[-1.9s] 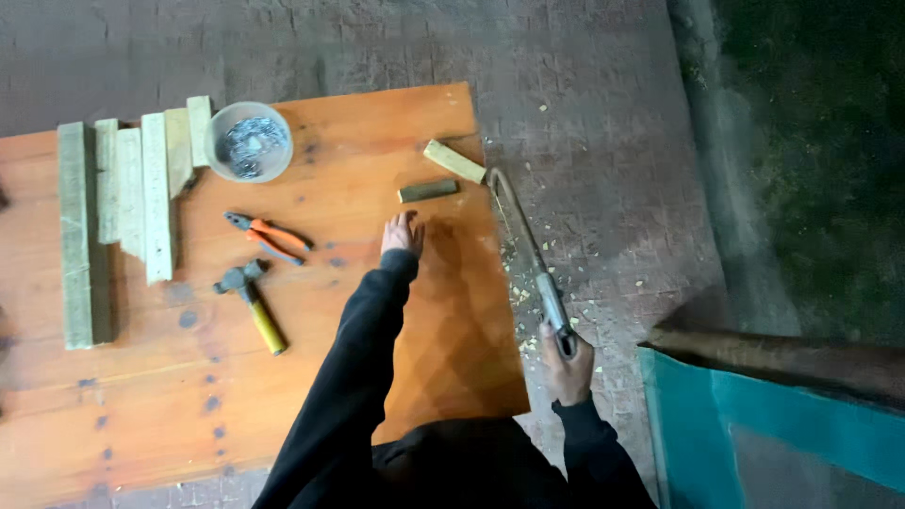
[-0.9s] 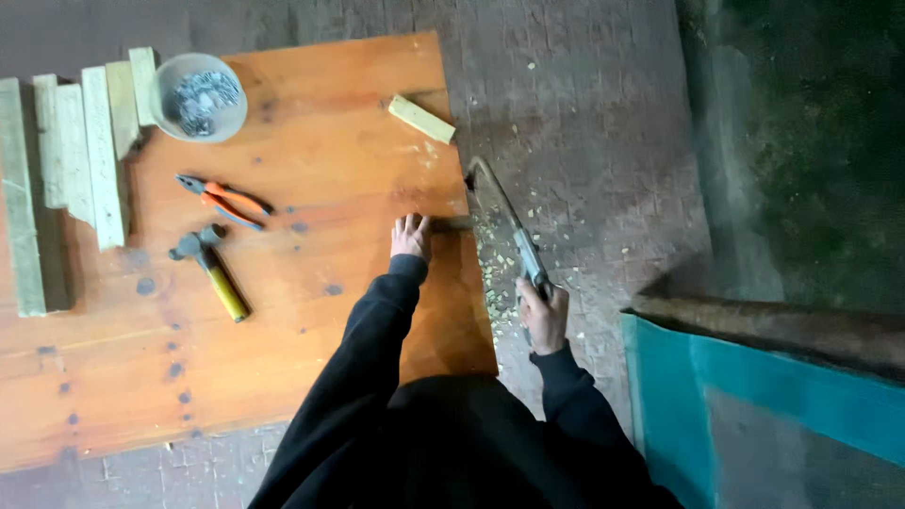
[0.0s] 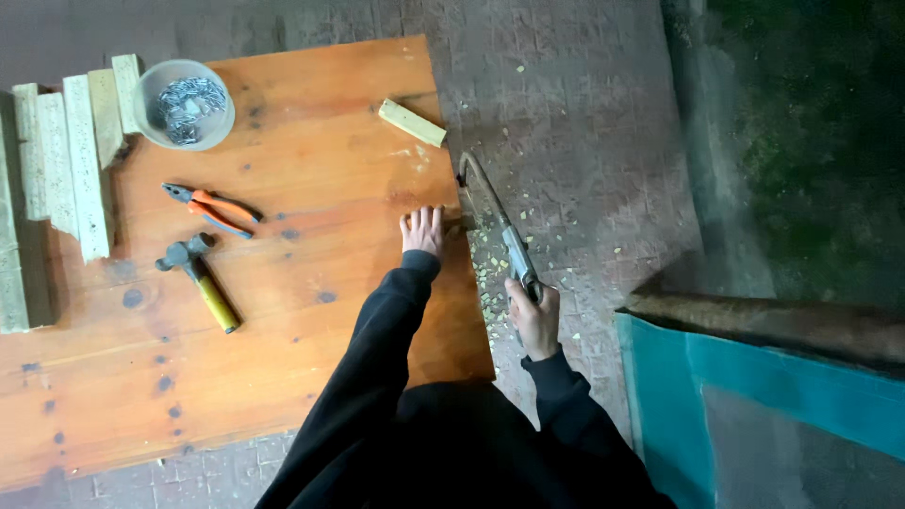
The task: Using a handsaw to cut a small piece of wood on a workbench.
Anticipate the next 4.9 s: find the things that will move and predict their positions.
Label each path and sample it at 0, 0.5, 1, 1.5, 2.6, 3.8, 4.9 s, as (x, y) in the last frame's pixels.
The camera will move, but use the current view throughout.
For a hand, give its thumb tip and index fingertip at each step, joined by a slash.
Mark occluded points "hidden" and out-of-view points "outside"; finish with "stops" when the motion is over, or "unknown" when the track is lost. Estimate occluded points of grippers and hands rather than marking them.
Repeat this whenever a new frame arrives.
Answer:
metal-framed hacksaw: (508, 236) (506, 229) (506, 227) (503, 226) (487, 197) (473, 171) (484, 181)
left hand: (439, 226)/(440, 209) (459, 226)/(443, 220) (457, 225)/(443, 216) (454, 213)/(439, 216) stops
right hand: (506, 280)/(516, 316) (505, 277)/(515, 306) (505, 277)/(515, 311) (500, 283)/(509, 314) (487, 247)/(489, 266) (462, 213)/(463, 225) (484, 217)/(484, 232)

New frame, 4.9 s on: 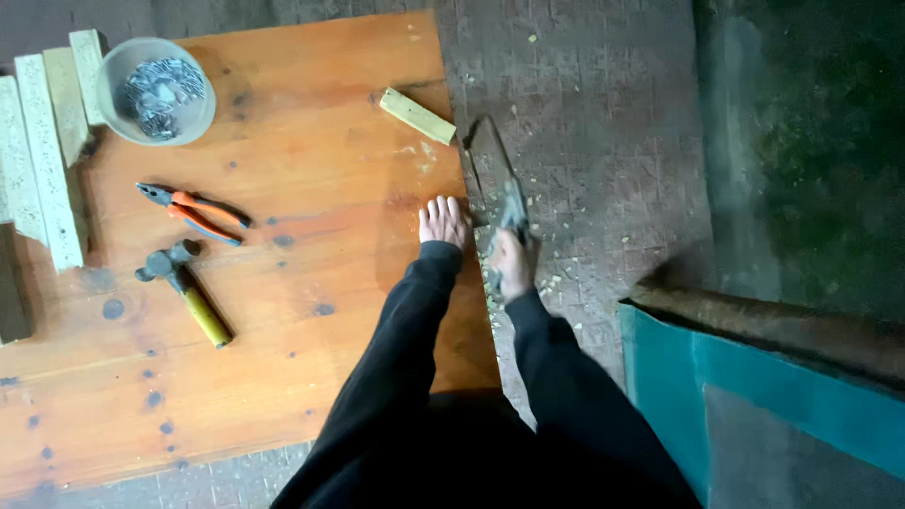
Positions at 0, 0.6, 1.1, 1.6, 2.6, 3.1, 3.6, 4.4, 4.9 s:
metal-framed hacksaw: (502, 191) (497, 181) (529, 257) (495, 180) (510, 215) (511, 205) (524, 255) (518, 245) (569, 245)
right hand: (500, 231)/(501, 249) (492, 218)/(497, 239) (527, 312)/(533, 349) (486, 219)/(489, 235) (502, 269)/(507, 289) (512, 247)/(525, 264) (515, 317)/(519, 342) (507, 305)/(514, 329) (566, 307)/(575, 349)

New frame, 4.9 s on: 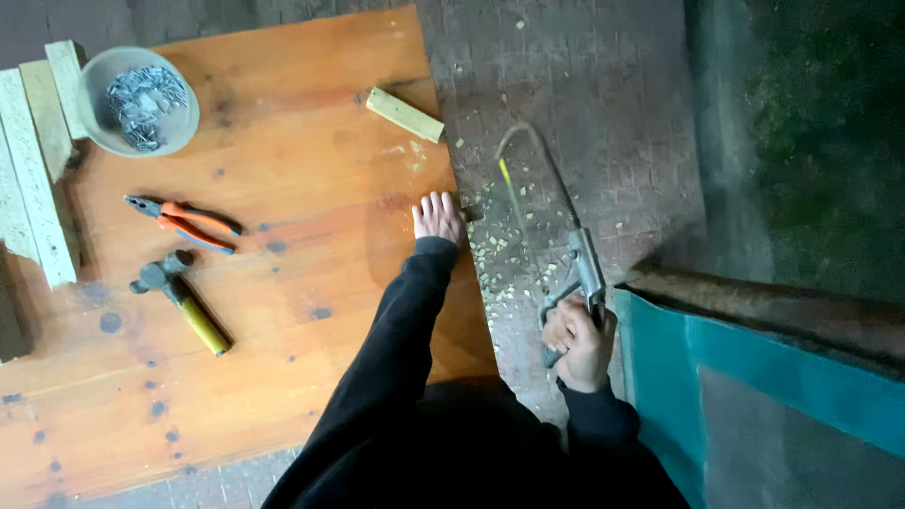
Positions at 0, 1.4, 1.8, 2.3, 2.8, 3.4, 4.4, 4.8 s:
metal-framed hacksaw: (563, 238) (530, 256) (532, 256) (520, 222) (500, 191) (500, 188) (495, 178) (511, 217)
right hand: (561, 299)/(571, 340) (529, 319)/(545, 353) (532, 316)/(548, 350) (517, 264)/(530, 295) (490, 240)/(494, 263) (497, 236)/(497, 250) (494, 212)/(498, 228) (501, 264)/(505, 288)

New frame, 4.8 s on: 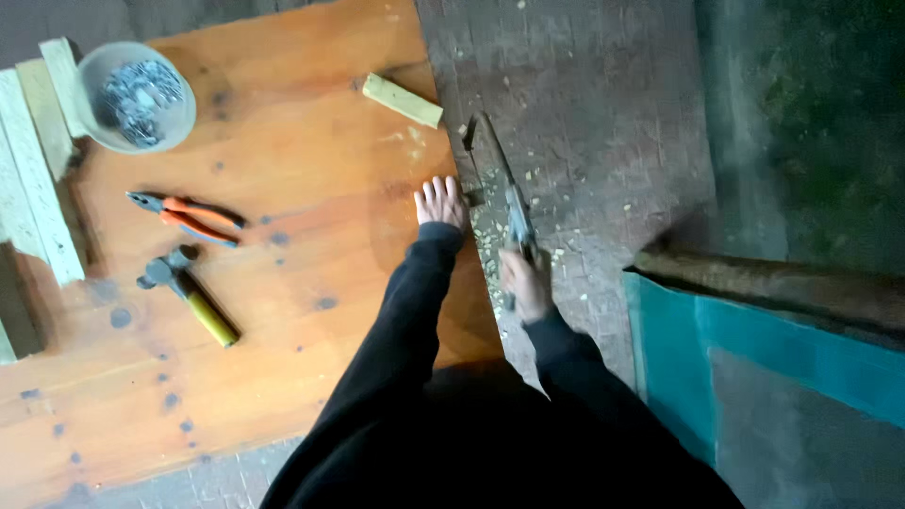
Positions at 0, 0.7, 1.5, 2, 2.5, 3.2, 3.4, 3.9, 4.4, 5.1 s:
metal-framed hacksaw: (509, 199) (490, 160) (490, 162) (525, 250) (499, 192) (523, 237) (528, 247) (497, 164) (532, 252) (511, 213)
right hand: (500, 248)/(505, 272) (487, 179)/(496, 197) (484, 190)/(488, 212) (521, 323)/(529, 350) (486, 244)/(500, 247) (534, 282)/(533, 324) (542, 300)/(539, 344) (500, 200)/(505, 228) (540, 316)/(541, 353) (498, 264)/(504, 296)

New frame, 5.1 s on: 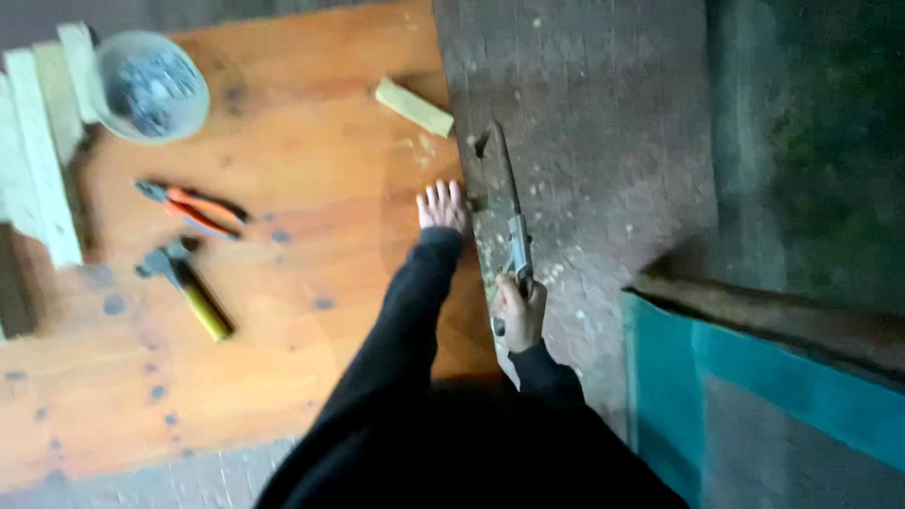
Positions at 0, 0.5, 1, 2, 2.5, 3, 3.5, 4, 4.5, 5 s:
metal-framed hacksaw: (512, 219) (520, 249) (498, 171) (506, 189) (494, 162) (510, 181) (510, 220) (521, 224) (519, 243) (495, 166)
right hand: (496, 270)/(499, 302) (520, 318)/(515, 319) (497, 212)/(498, 234) (502, 230)/(509, 250) (486, 208)/(493, 227) (498, 220)/(502, 244) (511, 280)/(516, 310) (513, 288)/(515, 326) (513, 306)/(518, 348) (494, 214)/(497, 233)

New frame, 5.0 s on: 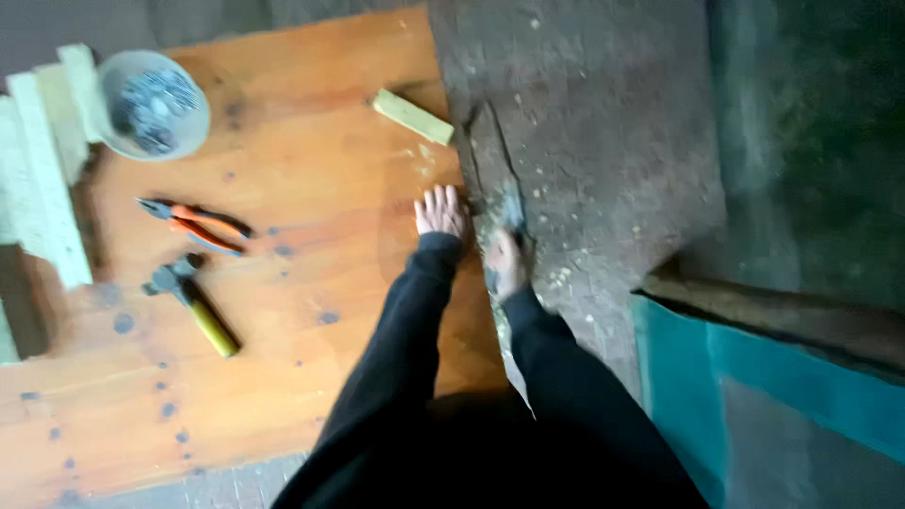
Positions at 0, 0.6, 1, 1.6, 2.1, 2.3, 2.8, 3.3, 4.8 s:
metal-framed hacksaw: (499, 184) (500, 182) (527, 264) (491, 177) (524, 241) (493, 170) (519, 243) (516, 234) (503, 177)
left hand: (465, 208)/(449, 191) (470, 215)/(457, 200) (468, 213)/(453, 197) (468, 216)/(456, 201) (468, 217)/(457, 201) (471, 214)/(457, 194) (474, 220)/(461, 205) stops
right hand: (500, 230)/(504, 249) (499, 223)/(501, 245) (524, 330)/(529, 366) (489, 216)/(491, 236) (518, 293)/(525, 320) (488, 210)/(493, 235) (511, 301)/(516, 330) (509, 290)/(516, 323) (506, 203)/(514, 223)

